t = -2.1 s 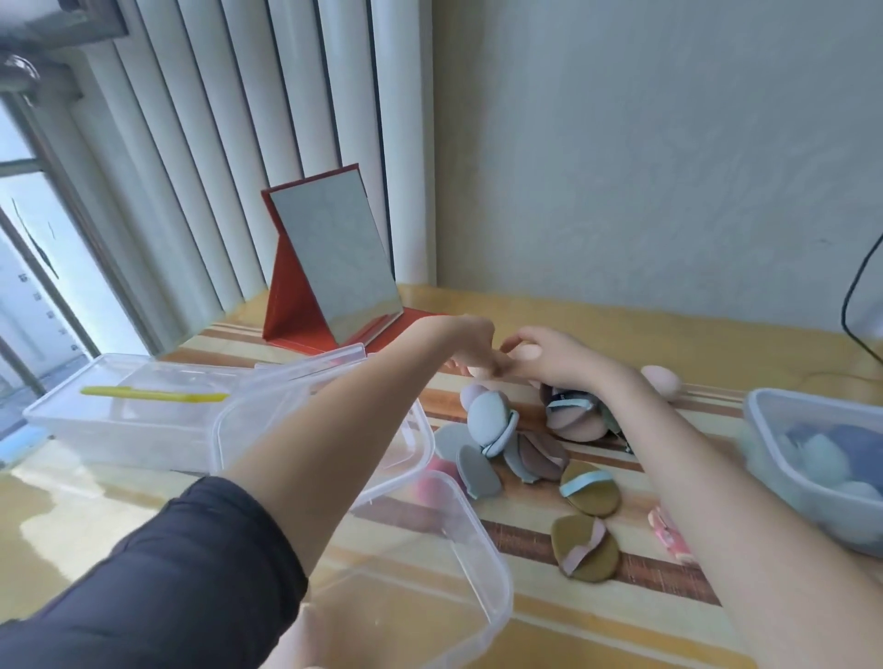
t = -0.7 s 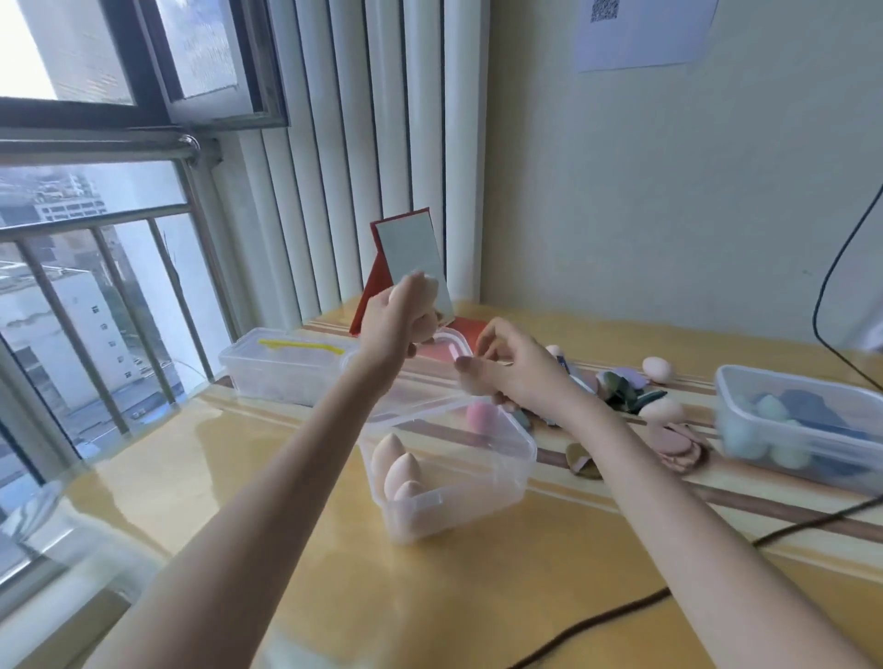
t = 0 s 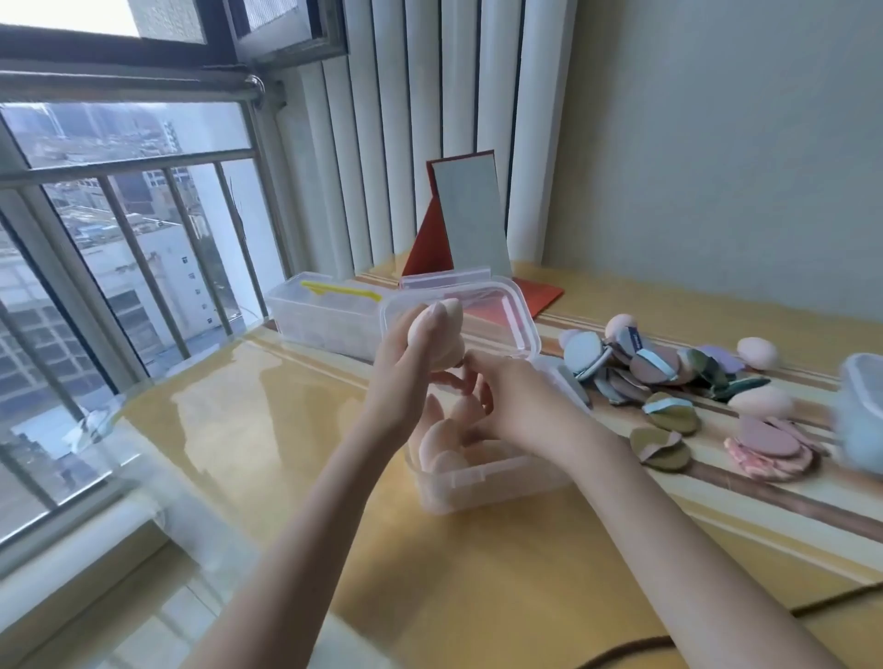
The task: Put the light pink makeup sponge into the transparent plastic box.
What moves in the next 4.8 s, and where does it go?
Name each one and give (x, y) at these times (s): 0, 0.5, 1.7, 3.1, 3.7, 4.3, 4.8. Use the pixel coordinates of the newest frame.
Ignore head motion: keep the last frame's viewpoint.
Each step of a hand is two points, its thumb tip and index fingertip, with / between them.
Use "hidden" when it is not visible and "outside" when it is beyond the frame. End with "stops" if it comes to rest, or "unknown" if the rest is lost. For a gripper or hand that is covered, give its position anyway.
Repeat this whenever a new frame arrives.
light pink makeup sponge: (450, 353) hidden (481, 391) (476, 433) stops
light pink makeup sponge: (430, 332) (457, 352) (461, 351) (469, 361) (471, 363) (469, 366) (481, 377)
left hand: (447, 305)/(467, 329) (476, 327)/(488, 344) (465, 329)/(485, 339) (476, 338)/(464, 373) (482, 347)/(469, 376) (480, 349)/(472, 380) (493, 356)/(479, 382)
right hand: (462, 423)/(453, 388) (484, 391)/(473, 369) (481, 395)/(478, 369) (495, 444)/(454, 397) (483, 428)/(467, 411) (487, 429)/(468, 412) (488, 437)/(472, 413)

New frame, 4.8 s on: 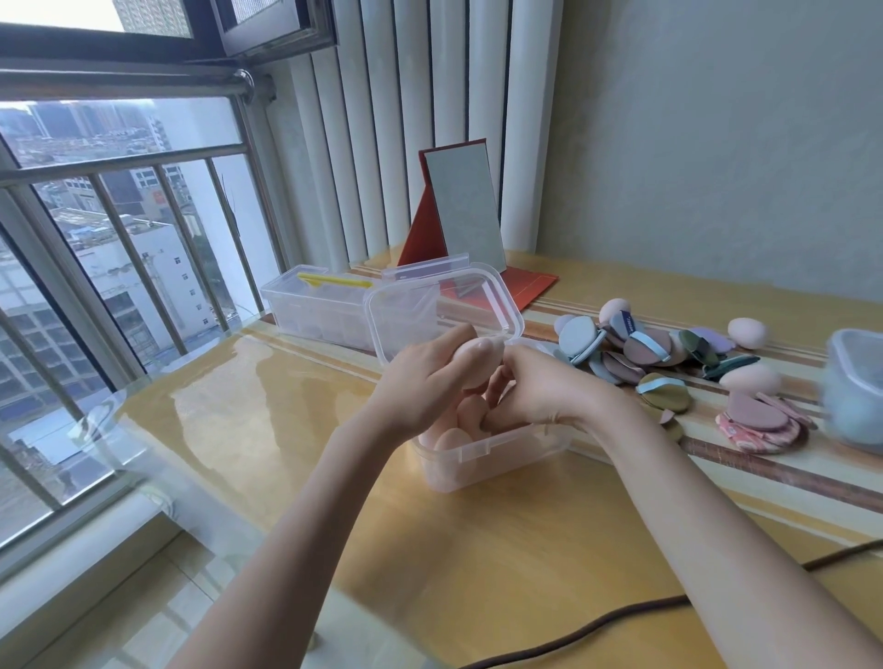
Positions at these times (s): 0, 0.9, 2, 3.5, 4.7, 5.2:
light pink makeup sponge: (477, 360) (478, 387) hidden (479, 441) (489, 439) (489, 439)
light pink makeup sponge: (748, 332) (748, 332) (748, 332) (748, 332) hidden (751, 310)
left hand: (489, 338)/(476, 366) (499, 409)/(480, 365) (470, 396)/(479, 380) (448, 415)/(468, 390) (567, 269)/(595, 275) (625, 307)/(641, 299)
right hand: (486, 419)/(470, 396) (472, 395)/(464, 371) (489, 430)/(494, 418) (476, 435)/(472, 399) (707, 341)/(731, 321) (741, 331)/(757, 281)

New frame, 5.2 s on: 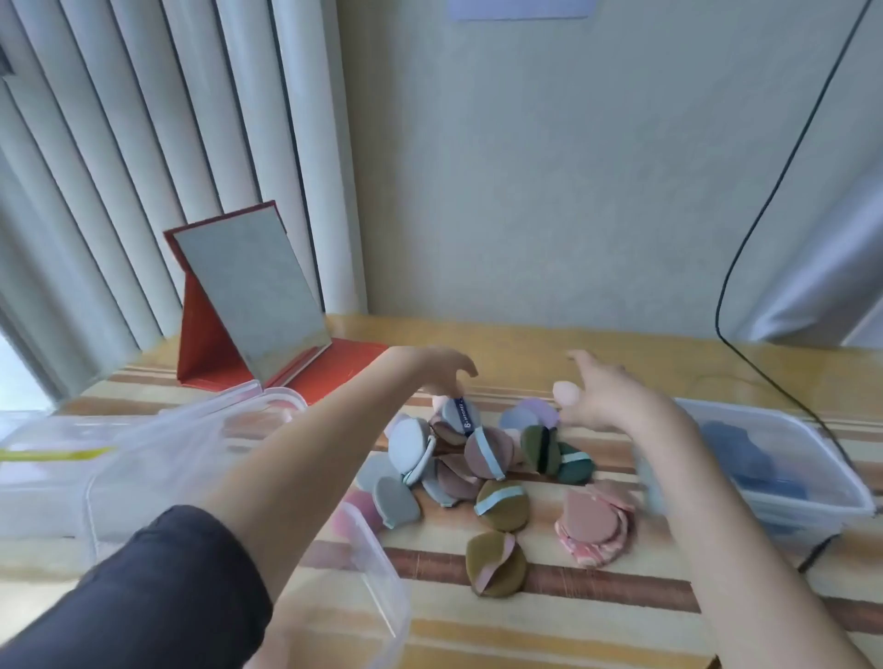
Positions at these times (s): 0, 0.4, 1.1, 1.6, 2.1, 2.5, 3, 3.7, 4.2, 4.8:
light pink makeup sponge: hidden hidden (339, 485) (270, 633) hidden hidden hidden hidden hidden hidden
light pink makeup sponge: (567, 393) (558, 373) hidden hidden hidden outside outside (277, 646) outside outside
light pink makeup sponge: (444, 400) (446, 388) (192, 421) (205, 534) (231, 556) (245, 552) (254, 557) (271, 558) (271, 553) (261, 573)
left hand: (457, 388)/(473, 372) (471, 383)/(463, 376) (259, 431)/(209, 432) (248, 532)/(203, 548) (287, 594)/(246, 567) (301, 572)/(251, 560) (303, 608)/(261, 569) (274, 610)/(265, 559) (279, 601)/(260, 555) (281, 640)/(264, 568)
right hand: (563, 408)/(569, 348) (558, 379)/(557, 356) (330, 471)/(338, 441) (288, 596)/(289, 570) (305, 555)/(297, 543) (303, 546)/(279, 563) (275, 563)/(275, 544) (328, 524)/(318, 513) (317, 590)/(292, 589) (303, 628)/(276, 601)

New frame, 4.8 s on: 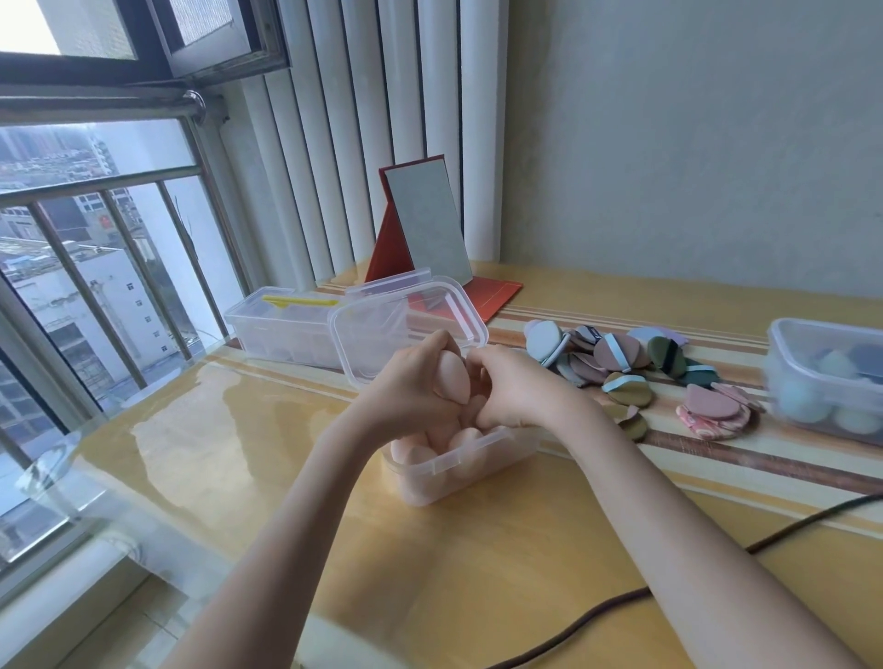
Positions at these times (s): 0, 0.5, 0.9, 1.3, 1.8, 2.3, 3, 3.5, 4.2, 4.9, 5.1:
light pink makeup sponge: (453, 377) (461, 383) (468, 377) (463, 387) (475, 365) hidden hidden hidden (492, 429) stops
left hand: (470, 409)/(457, 371) (467, 420)/(456, 376) (469, 409)/(456, 379) (473, 418)/(476, 385) (466, 401)/(465, 380) (462, 403)/(466, 389) (483, 424)/(477, 410) (466, 435)/(471, 426) (461, 422)/(474, 431) (426, 372)/(458, 363) (454, 380)/(467, 370)
right hand: (477, 418)/(466, 389) (482, 408)/(467, 386) (480, 370)/(480, 361) (479, 368)/(458, 367) (466, 378)/(467, 351) (512, 408)/(493, 393) (487, 430)/(483, 421) (495, 428)/(486, 424) (499, 387)/(492, 386) (492, 391)/(473, 399) (479, 390)/(464, 399)

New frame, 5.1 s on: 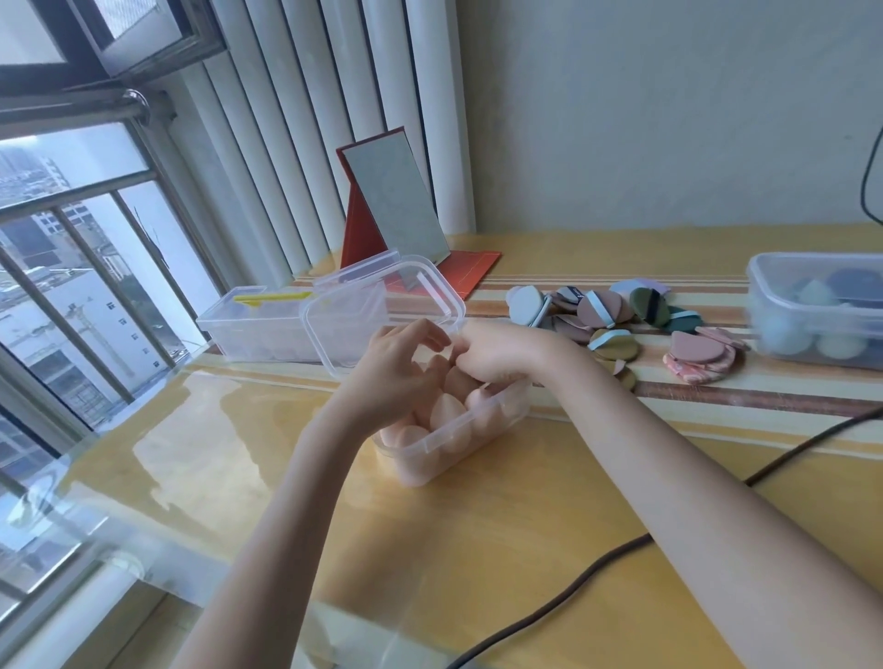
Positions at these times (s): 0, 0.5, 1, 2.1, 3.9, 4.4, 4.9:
light pink makeup sponge: hidden hidden hidden hidden (635, 312) (608, 322) (561, 320)
lavender makeup sponge: hidden hidden hidden (533, 277) (533, 277) (533, 277) (519, 295)
left hand: (438, 358)/(450, 346) (421, 331)/(433, 331) (430, 319)/(452, 317) (618, 322)/(601, 295) (668, 317)/(638, 303) (638, 323)/(612, 325) (584, 307)/(572, 317)
right hand: (464, 364)/(451, 375) (493, 346)/(473, 356) (521, 309)/(486, 317) (603, 305)/(620, 300) (589, 318)/(576, 333) unknown

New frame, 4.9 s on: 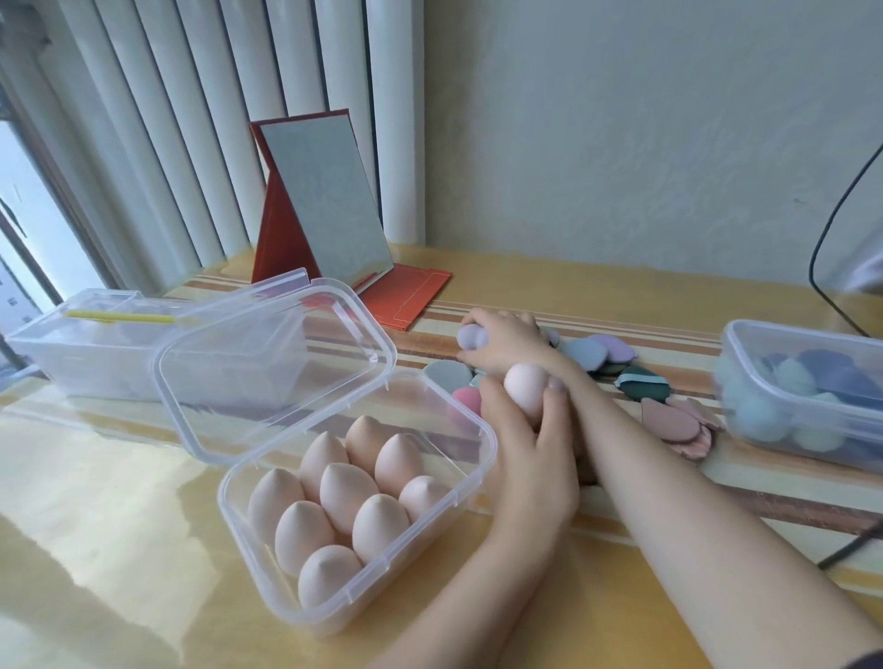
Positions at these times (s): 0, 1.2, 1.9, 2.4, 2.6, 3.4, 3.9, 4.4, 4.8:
light pink makeup sponge: (527, 392) (620, 433) (307, 305) (350, 326) (365, 334) (358, 344) (351, 336) (391, 362) (389, 370)
lavender makeup sponge: (472, 338) (557, 381) (250, 301) (295, 313) (314, 315) (422, 323) (439, 430) (441, 434) (435, 447)
dark pink makeup sponge: (466, 404) hidden (406, 420) (404, 439) (398, 428) (407, 433) stops
left hand: (558, 381)/(540, 388) (658, 416)/(633, 423) (314, 282)/(338, 316) (361, 299)/(362, 351) (384, 306)/(386, 355) (359, 319)/(393, 345) (365, 315)/(375, 334) (402, 344)/(390, 369) (402, 347)/(409, 385)

